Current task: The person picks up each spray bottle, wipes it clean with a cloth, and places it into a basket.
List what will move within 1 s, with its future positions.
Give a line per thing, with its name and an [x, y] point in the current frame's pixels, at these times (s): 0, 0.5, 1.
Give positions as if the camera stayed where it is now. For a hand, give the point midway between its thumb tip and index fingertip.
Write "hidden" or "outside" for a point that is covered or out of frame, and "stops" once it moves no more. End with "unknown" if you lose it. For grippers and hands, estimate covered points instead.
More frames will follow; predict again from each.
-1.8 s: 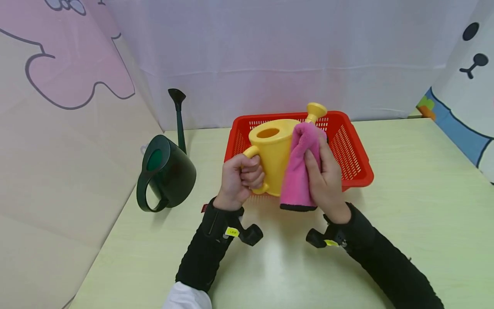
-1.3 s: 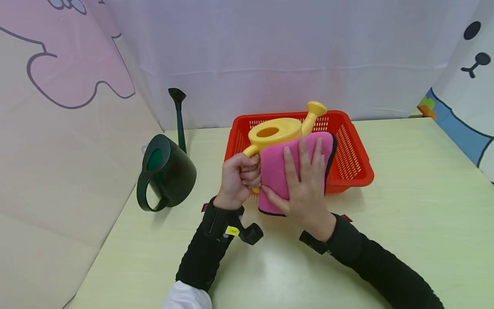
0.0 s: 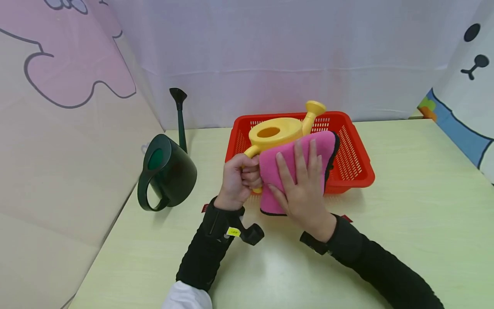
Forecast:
yellow watering can: [278, 141] [275, 144] [279, 153]
right hand: [274, 172] [286, 161] [306, 143]

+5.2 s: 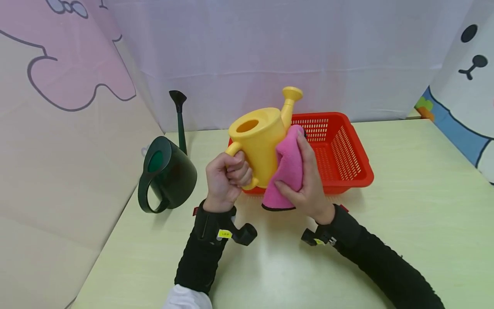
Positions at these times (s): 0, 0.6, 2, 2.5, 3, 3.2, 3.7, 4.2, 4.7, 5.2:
yellow watering can: [260, 144] [263, 142] [270, 136] [270, 150] [271, 141] [270, 142] [265, 147] [265, 149] [270, 140] [269, 151]
left hand: [233, 165] [236, 163] [243, 164] [245, 167] [243, 169] stops
right hand: [285, 159] [263, 182] [268, 177] [292, 154] [274, 176] [268, 182] [285, 160] [286, 159] [269, 180] [293, 153]

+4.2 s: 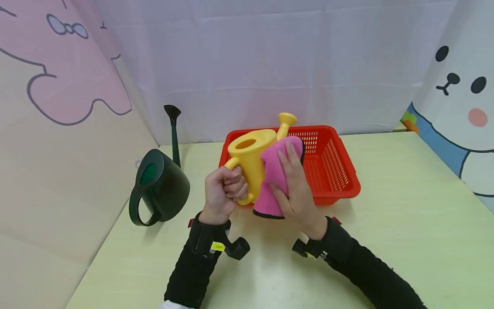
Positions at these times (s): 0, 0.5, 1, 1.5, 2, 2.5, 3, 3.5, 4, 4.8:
pink cloth with black trim: [275, 177] [274, 176] [280, 179] [271, 180] [288, 174] [269, 179] [267, 177] [281, 173] [268, 178] [284, 174]
right hand: [273, 169] [257, 189] [280, 164] [249, 197] [286, 161] [258, 190] [258, 192] [282, 164] [256, 193] [283, 160]

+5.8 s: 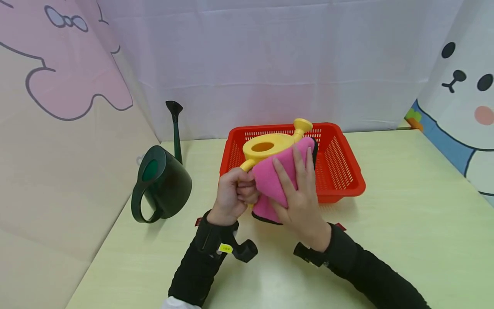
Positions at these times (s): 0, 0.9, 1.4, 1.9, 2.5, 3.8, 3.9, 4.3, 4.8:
yellow watering can: [269, 152] [261, 152] [257, 153] [257, 158] [254, 153] [250, 154] stops
pink cloth with black trim: [283, 178] [277, 180] [276, 181] [281, 182] [273, 183] [270, 187] [270, 186] [276, 191] [272, 191]
left hand: [244, 181] [234, 175] [232, 176] [229, 177] [227, 175] [222, 174] stops
right hand: [271, 178] [261, 187] [268, 180] [278, 166] [255, 193] [251, 201] [254, 196] [275, 172] [266, 185]

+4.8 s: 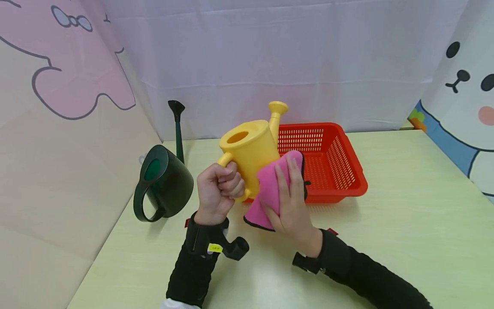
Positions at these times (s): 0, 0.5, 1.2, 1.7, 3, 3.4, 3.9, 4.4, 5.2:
yellow watering can: [252, 154] [250, 151] [251, 156] [252, 154] [262, 153] [263, 162] [265, 162] [271, 155] [272, 167]
pink cloth with black trim: [275, 190] [274, 186] [281, 190] [274, 186] [280, 183] [286, 185] [286, 184] [287, 184] [297, 181]
left hand: [223, 175] [223, 173] [222, 176] [224, 174] [239, 177] [239, 181] [244, 181] [249, 183] [250, 184]
right hand: [268, 183] [260, 190] [276, 169] [256, 195] [263, 188] [284, 165] [284, 168] [268, 184] [296, 157]

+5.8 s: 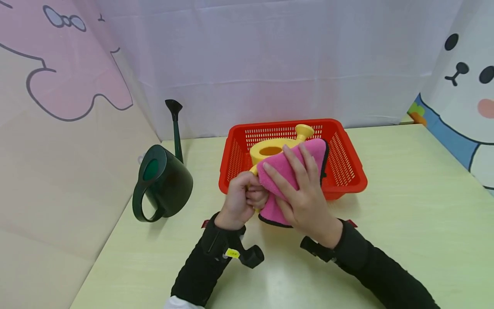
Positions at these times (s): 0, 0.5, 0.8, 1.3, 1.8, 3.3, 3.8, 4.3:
yellow watering can: [272, 151] [271, 167] [272, 166] [269, 152] [262, 156] stops
pink cloth with black trim: [292, 179] [296, 181] [298, 179] [287, 183] [284, 186] [280, 187] [293, 181] [284, 184]
left hand: [254, 185] [249, 185] [247, 184] [245, 180] [241, 179] [236, 178] stops
right hand: [267, 181] [297, 156] [300, 153] [263, 187] [275, 175] [274, 175] [294, 153] [258, 195]

